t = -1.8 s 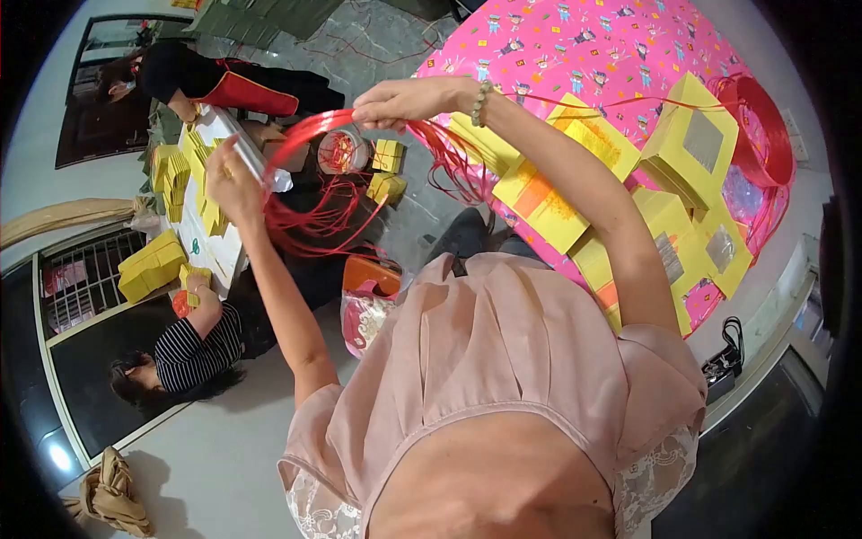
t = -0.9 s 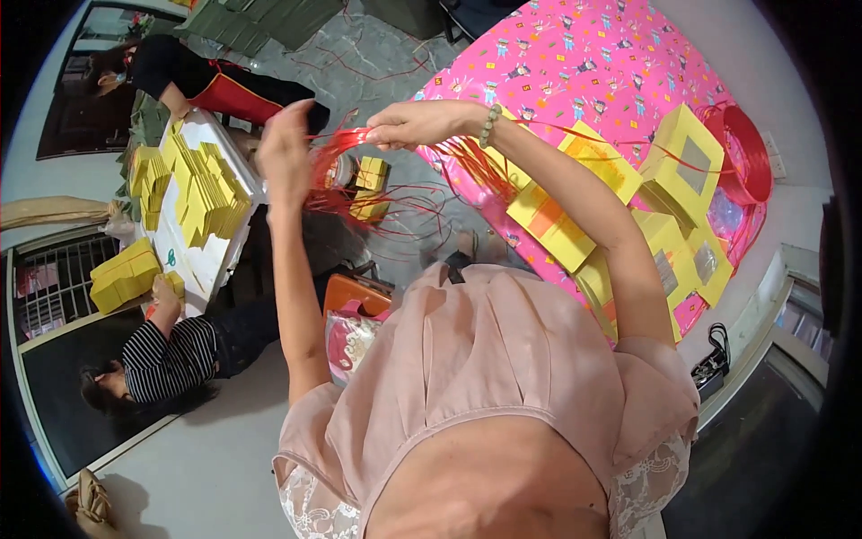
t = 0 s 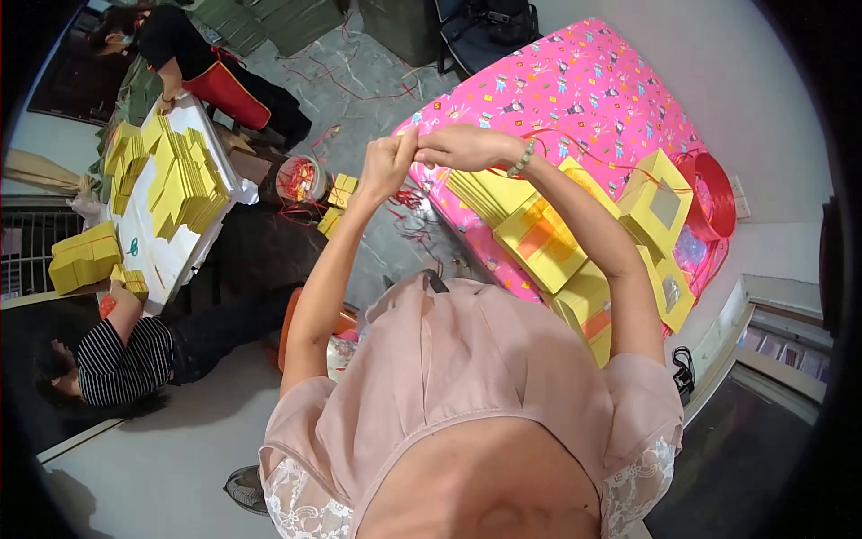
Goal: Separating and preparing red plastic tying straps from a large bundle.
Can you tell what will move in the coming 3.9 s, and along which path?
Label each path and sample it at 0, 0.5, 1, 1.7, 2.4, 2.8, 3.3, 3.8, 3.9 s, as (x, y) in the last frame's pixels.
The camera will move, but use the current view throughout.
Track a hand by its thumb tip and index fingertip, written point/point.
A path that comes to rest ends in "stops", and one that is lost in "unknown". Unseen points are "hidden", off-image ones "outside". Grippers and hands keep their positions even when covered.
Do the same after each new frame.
bundle of red plastic straps: (412, 146) (430, 157) (436, 115) (448, 115) (449, 115) (382, 103) (385, 159) (359, 163) (364, 165)
left hand: (416, 135)/(414, 151) (423, 134)/(418, 130) (441, 133)/(449, 144) (448, 84)/(464, 95) (452, 89)/(471, 100) outside/(314, 6) (337, 137)/(333, 104) (289, 185)/(287, 210) (291, 191)/(291, 203)
right hand: (418, 160)/(429, 162) (465, 145)/(476, 146) (485, 89)/(486, 104) (463, 93)/(440, 89) (462, 88)/(448, 80) (431, 164)/(439, 182) (414, 164)/(435, 173) (423, 149)/(443, 162) (421, 155)/(439, 166)

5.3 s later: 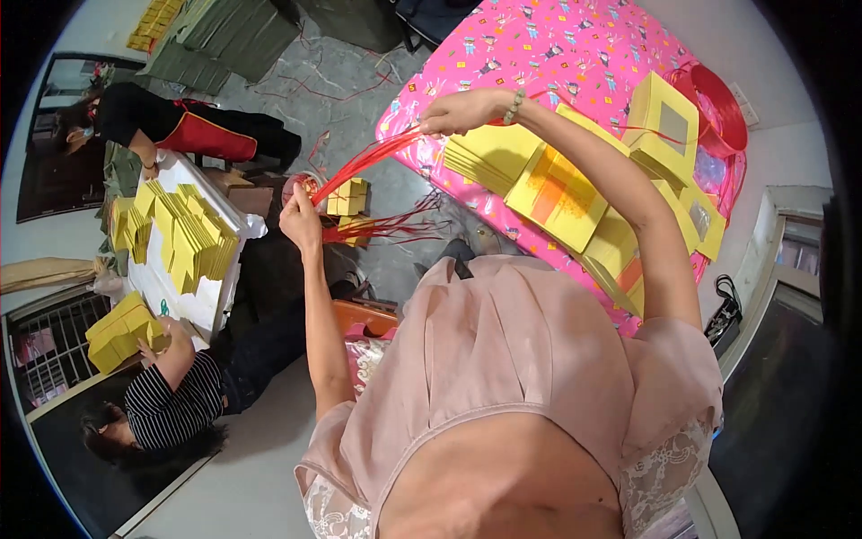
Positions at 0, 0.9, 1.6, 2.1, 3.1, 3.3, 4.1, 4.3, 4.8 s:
bundle of red plastic straps: (347, 171) (420, 157) (427, 122) (391, 134) (375, 167) (367, 174) (379, 175) (403, 163) (373, 162)
left hand: (297, 187)/(312, 204) (426, 134)/(432, 142) (424, 97)/(441, 101) (318, 71)/(348, 84) (347, 164)/(345, 191) (302, 198)/(306, 213) (324, 181)/(328, 184) (388, 143)/(396, 157) (328, 175)/(331, 191)
right hand: (419, 135)/(439, 143) (436, 149)/(446, 139) (431, 82)/(425, 87) (402, 136)/(384, 134) (413, 159)/(435, 163) (436, 144)/(456, 151) (435, 150)/(449, 150) (397, 163)/(409, 161) (477, 126)/(488, 127)

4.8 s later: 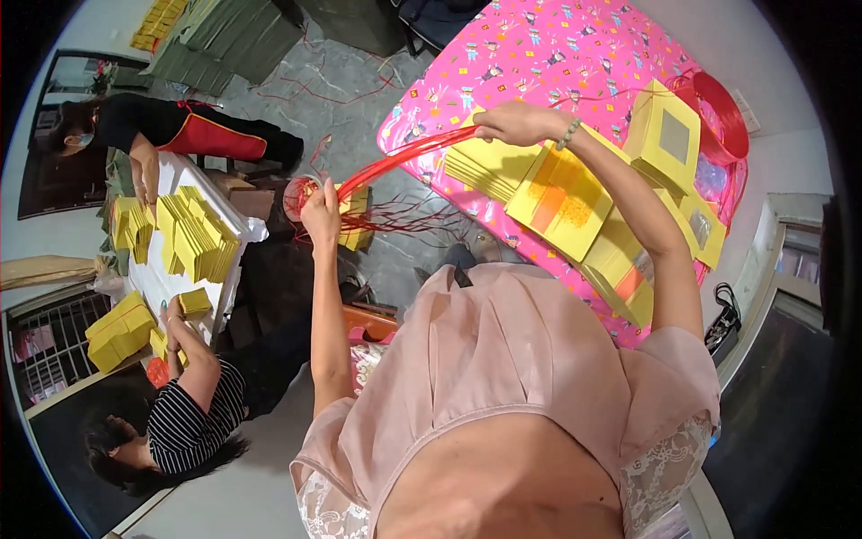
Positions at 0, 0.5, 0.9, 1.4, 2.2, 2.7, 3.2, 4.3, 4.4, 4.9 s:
bundle of red plastic straps: (374, 170) (431, 164) (436, 179) (439, 144) (337, 171) (399, 181) (362, 186) (386, 187) (398, 183) (394, 188)
left hand: (329, 182)/(331, 198) (424, 146)/(425, 177) (450, 155)/(456, 174) (431, 113)/(450, 119) (160, 170)/(173, 185) (298, 169)/(281, 162) (321, 189)/(328, 208) (335, 192)/(340, 187) (363, 164)/(377, 161) (354, 197)/(361, 211)
right hand: (478, 135)/(489, 136) (463, 153)/(471, 144) (466, 148)/(467, 139) (439, 101)/(432, 96) (443, 180)/(460, 193) (426, 163)/(444, 171) (411, 175)/(428, 181) (432, 170)/(445, 159) (415, 177)/(430, 168) (465, 154)/(474, 145)

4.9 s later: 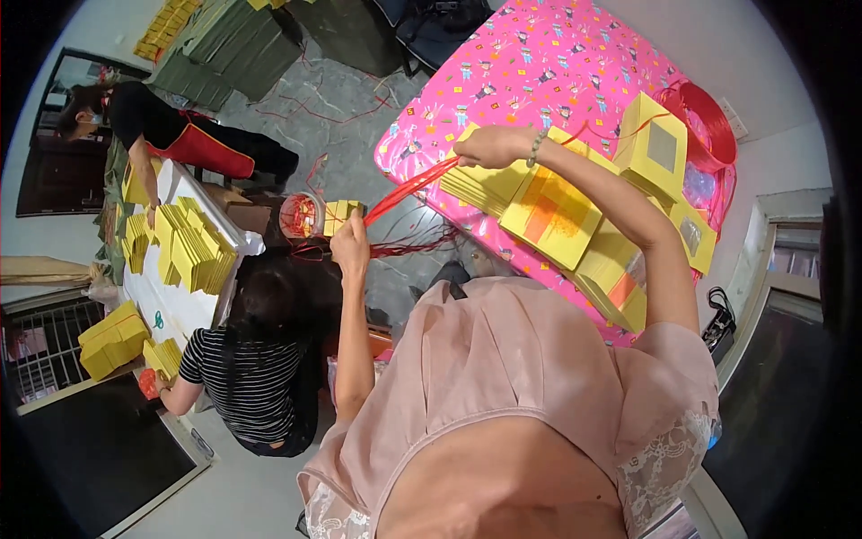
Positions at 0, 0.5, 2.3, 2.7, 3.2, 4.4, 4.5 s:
bundle of red plastic straps: (391, 201) (432, 189) (366, 149) (318, 158) (363, 125) (367, 202) (366, 212)
left hand: (352, 210)/(358, 224) (419, 173)/(416, 201) (262, 63)/(284, 91) (142, 113)/(150, 146) (247, 31)/(272, 49) (326, 209)/(335, 210) (333, 223)/(334, 233)
right hand: (459, 167)/(468, 159) (450, 186)/(456, 175) (414, 179)/(410, 198) (430, 198)/(438, 233) (393, 156)/(370, 173) (400, 193)/(415, 208) (402, 193)/(416, 205)

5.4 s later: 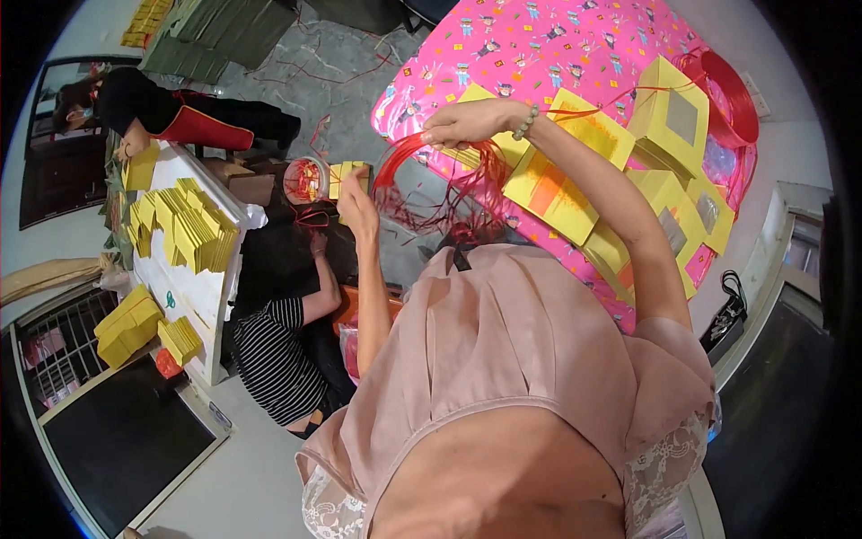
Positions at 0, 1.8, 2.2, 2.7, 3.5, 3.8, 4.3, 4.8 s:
bundle of red plastic straps: (397, 155) (428, 139) (433, 150) (453, 161) (463, 107) (451, 103) (434, 34) (400, 115)
left hand: (349, 176)/(360, 170) (390, 124)/(397, 128) (421, 137)/(421, 155) (472, 148)/(474, 153) (465, 117)/(458, 99) (464, 108)/(451, 82) (432, 25)/(451, 34) (255, 80)/(276, 88)
right hand: (423, 141)/(447, 147) (447, 139)/(463, 140) (473, 143)/(489, 143) (476, 142)/(484, 134) (466, 68)/(453, 74) (461, 62)/(451, 70) (487, 76)/(459, 70) (485, 96)/(518, 128)

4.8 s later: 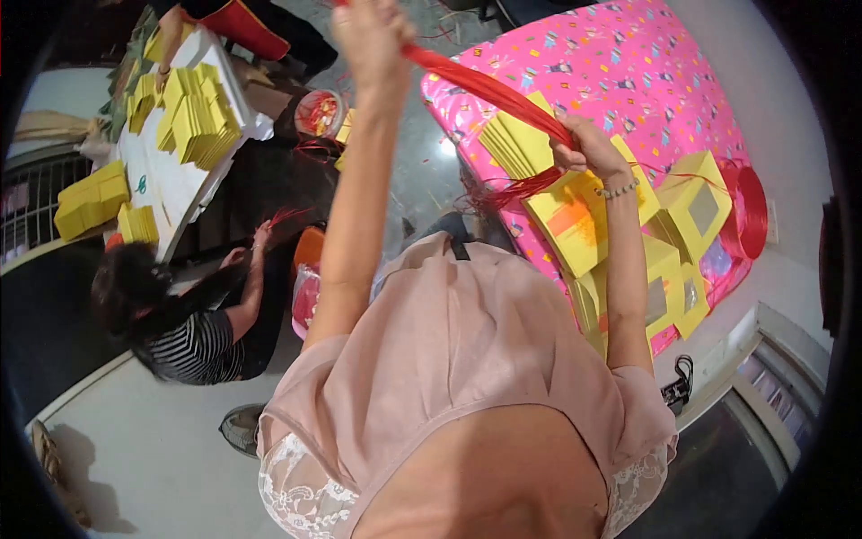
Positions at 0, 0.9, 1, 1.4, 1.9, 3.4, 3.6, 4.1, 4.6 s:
bundle of red plastic straps: (485, 88) (496, 135) (481, 124) (453, 103) (455, 115) (427, 97) (424, 93) (471, 124) (480, 138)
left hand: outside/(383, 1) (485, 106)/(480, 131) (454, 105)/(449, 129) (393, 121)/(397, 133) (418, 103)/(414, 125) (382, 76)/(376, 96) (352, 68)/(352, 89) (449, 102)/(438, 120) (476, 112)/(473, 98)
right hand: (561, 111)/(575, 152) (498, 115)/(511, 146) (501, 117)/(517, 146) (511, 112)/(524, 137) (484, 119)/(499, 140) (464, 113)/(474, 133) (481, 117)/(495, 136) (486, 133)/(501, 150) (522, 148)/(530, 152)

